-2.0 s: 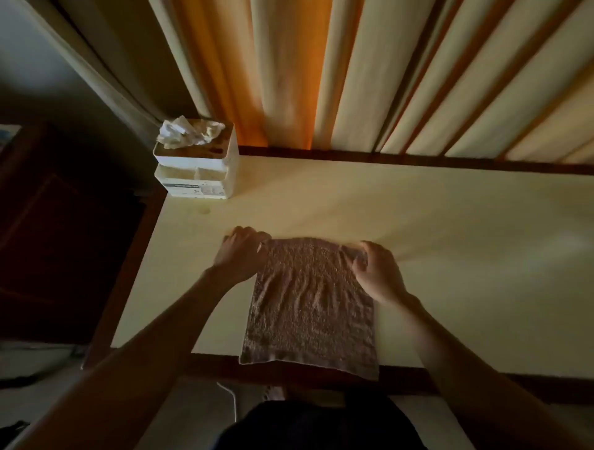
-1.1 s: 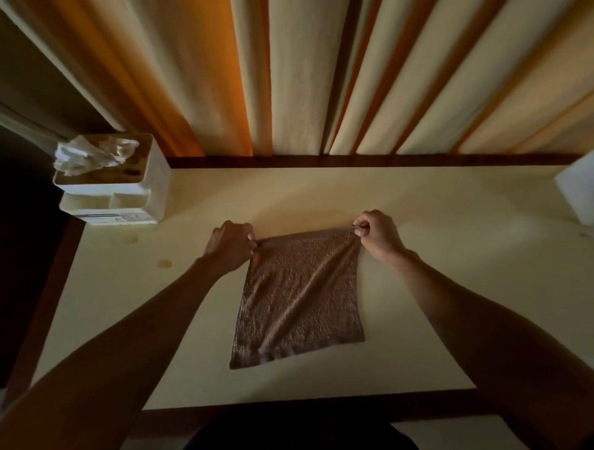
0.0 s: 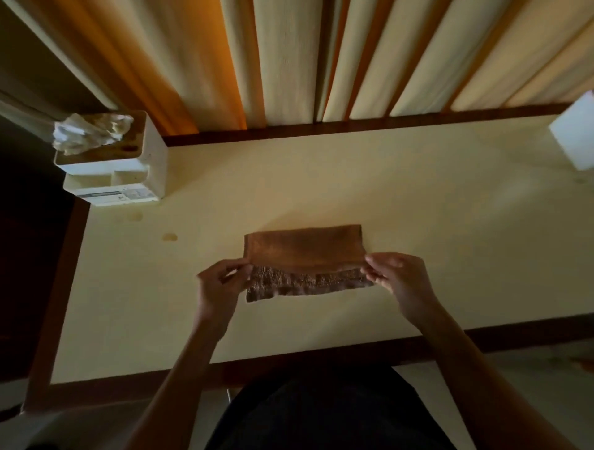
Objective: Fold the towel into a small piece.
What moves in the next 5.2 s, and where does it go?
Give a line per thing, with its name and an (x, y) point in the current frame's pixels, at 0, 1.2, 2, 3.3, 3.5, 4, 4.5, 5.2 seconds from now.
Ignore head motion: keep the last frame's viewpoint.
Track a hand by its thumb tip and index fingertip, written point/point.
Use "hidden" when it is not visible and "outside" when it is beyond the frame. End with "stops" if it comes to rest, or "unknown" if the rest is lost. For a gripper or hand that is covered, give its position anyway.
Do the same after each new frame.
brown towel: (304, 261) (305, 265) (303, 264) (309, 267) (314, 265) (321, 264) (341, 269) (344, 264)
left hand: (248, 270)/(249, 262) (253, 292)/(244, 282) (296, 280)/(270, 250) (248, 241)/(247, 241) (252, 241)/(255, 239) (273, 234)/(276, 235) (350, 245)/(350, 243) (333, 285)/(322, 251)
right hand: (367, 261)/(367, 259) (373, 282)/(372, 281) (321, 263)/(338, 238) (260, 300)/(259, 295) (275, 307)/(275, 305) (277, 288)/(278, 289) (372, 280)/(367, 279) (360, 270)/(357, 249)

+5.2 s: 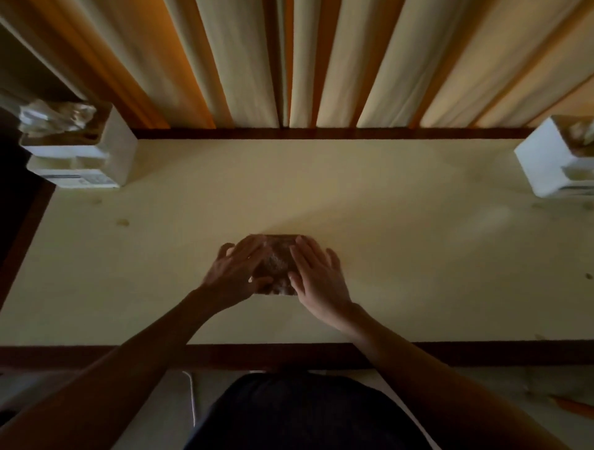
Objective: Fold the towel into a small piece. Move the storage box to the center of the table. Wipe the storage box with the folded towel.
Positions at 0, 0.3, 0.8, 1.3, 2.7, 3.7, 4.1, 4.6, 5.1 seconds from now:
brown towel: (279, 264) (282, 268) (286, 283) (280, 276) (280, 276) (280, 276) (283, 280) (290, 329) (295, 337)
white storage box with wooden tissue lid: (81, 147) (81, 147) (81, 147) (81, 147) (140, 181) (184, 255) stops
left hand: (268, 283)/(264, 250) (273, 284)/(259, 253) (254, 288)/(239, 247) (65, 221)/(75, 213) (99, 220)/(103, 210) (167, 315)/(160, 298) (269, 308)/(272, 295) (269, 327)/(272, 317) (273, 310)/(273, 304)
right hand: (291, 271)/(296, 252) (294, 280)/(303, 252) (272, 265)/(285, 228) (144, 204)/(165, 190) (175, 212)/(175, 221) (282, 273)/(284, 264) (304, 284)/(298, 264) (305, 338)/(305, 310) (306, 310)/(307, 299)

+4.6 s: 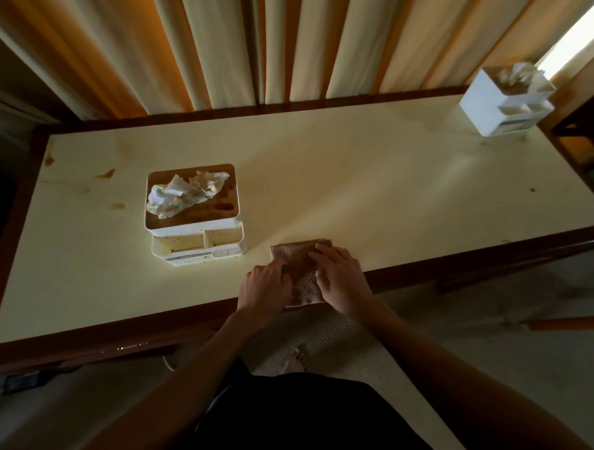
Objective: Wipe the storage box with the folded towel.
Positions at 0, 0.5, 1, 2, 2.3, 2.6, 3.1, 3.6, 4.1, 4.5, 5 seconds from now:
brown towel: (303, 272) (309, 279) (301, 268) (253, 188) (250, 209) (232, 173) (238, 193) (247, 228) (246, 228) (246, 215) (245, 191)
left hand: (285, 271)/(285, 263) (285, 257)/(283, 252) (282, 245)/(282, 240) (208, 214)/(199, 145) (211, 233)/(206, 161) (212, 232)/(208, 172) (211, 232)/(206, 164) stops
right hand: (318, 277)/(314, 254) (314, 252)/(314, 244) (303, 247)/(300, 237) (252, 182)/(241, 194) (231, 199)/(225, 209) (237, 154)/(210, 173) (236, 171)/(220, 172) (243, 208)/(233, 205) (244, 208)/(234, 207) (239, 200)/(231, 190) (228, 171)/(220, 182)

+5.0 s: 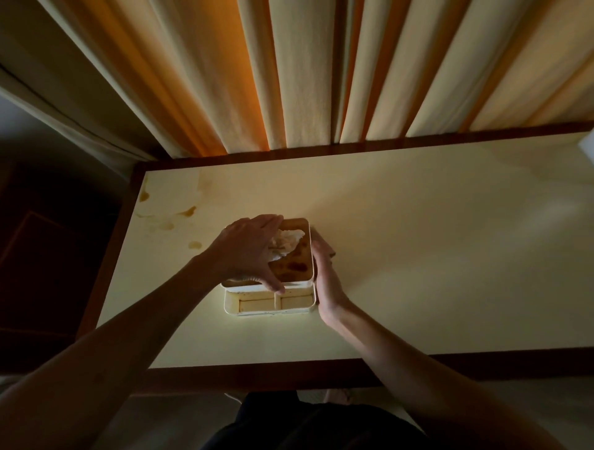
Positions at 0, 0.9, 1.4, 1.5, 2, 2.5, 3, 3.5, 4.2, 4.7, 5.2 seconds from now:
brown towel: (321, 251) (363, 279) (369, 276) (370, 277) (351, 281) (330, 279) (330, 272) (334, 254) (327, 271) (353, 286) (371, 284)
white storage box with wooden tissue lid: (269, 266) (275, 258) (281, 253) (282, 255) (285, 257) (282, 255) (280, 255) (280, 257) (280, 258) (279, 262) (281, 263)
left hand: (288, 292)/(282, 215) (311, 251)/(288, 172) (315, 273)/(309, 192) (306, 287)/(323, 204) (294, 300)/(321, 207) (296, 299)/(306, 209) (298, 298)/(306, 210) (299, 299)/(306, 210) (299, 297)/(307, 209) (320, 251)/(294, 185) (324, 263)/(293, 206)
right hand: (309, 234)/(295, 235) (403, 266)/(363, 258) (412, 264)/(368, 257) (415, 265)/(370, 258) (379, 259)/(340, 248) (316, 272)/(314, 255) (321, 256)/(314, 247) (328, 236)/(308, 230) (321, 259)/(313, 249) (387, 276)/(357, 265) (402, 274)/(370, 263)

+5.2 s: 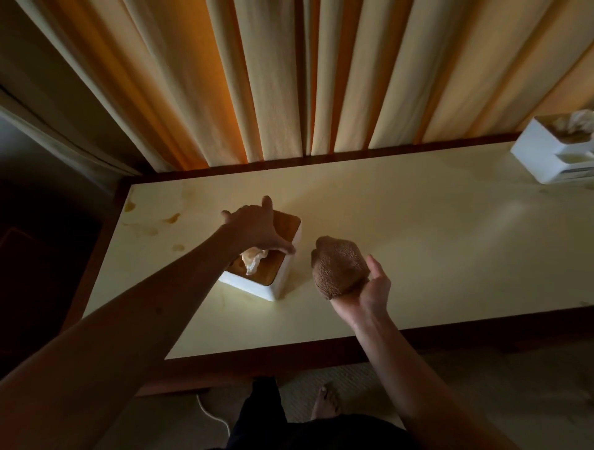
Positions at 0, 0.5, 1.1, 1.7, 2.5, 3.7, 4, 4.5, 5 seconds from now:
brown towel: (338, 267) (334, 275) (283, 235) (290, 246) (294, 250) (293, 247) (289, 262) (288, 279) (302, 284)
white storage box with wooden tissue lid: (258, 254) (249, 256) stops
left hand: (296, 251)/(268, 205) (260, 290)/(290, 217) (261, 291)/(277, 236) (263, 292)/(276, 234) (265, 289)/(277, 225) (265, 288)/(275, 224) (266, 287)/(275, 225) (266, 288)/(273, 231) (266, 287)/(276, 226)
right hand: (364, 256)/(336, 249) (360, 261)/(330, 255) (286, 219)/(276, 213) (294, 231)/(280, 232) (294, 235)/(269, 246) (301, 231)/(271, 242) (311, 237)/(281, 238) (285, 259)/(274, 269) (323, 269)/(306, 265)

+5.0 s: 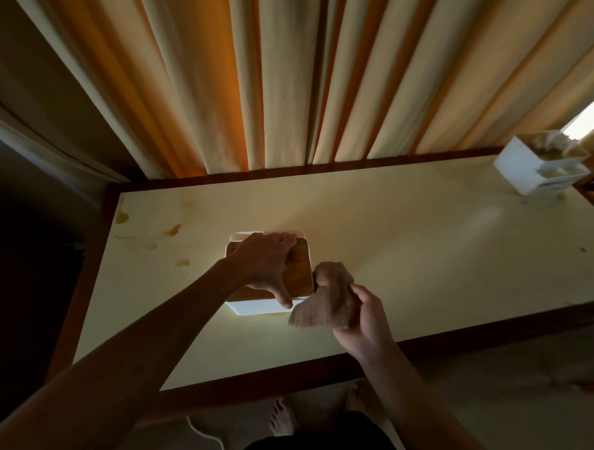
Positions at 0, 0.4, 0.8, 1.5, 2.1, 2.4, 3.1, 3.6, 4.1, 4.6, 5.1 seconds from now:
brown towel: (327, 299) (334, 292) (329, 296) (350, 274) (339, 252) (343, 250) (328, 256) (317, 245) (303, 226) (300, 219) (324, 266)
white storage box with wooden tissue lid: (269, 272) (266, 271) (273, 271) (265, 266) (279, 261) (278, 260) (277, 257) (276, 257) stops
left hand: (295, 304)/(297, 239) (279, 310)/(303, 239) (243, 303)/(303, 252) (298, 295)/(319, 219) (295, 288)/(294, 207) (294, 295)/(296, 212) (297, 294)/(293, 212) (298, 293)/(292, 212) (299, 293)/(291, 210) (300, 292)/(292, 209) (296, 293)/(302, 210)
right hand: (348, 283)/(329, 279) (343, 274)/(339, 267) (343, 269)/(336, 272) (359, 263)/(353, 262) (344, 243)/(339, 242) (348, 241)/(345, 262) (329, 259)/(313, 251) (316, 241)/(294, 246) (308, 215)/(279, 234) (304, 209)/(277, 234) (330, 259)/(314, 252)

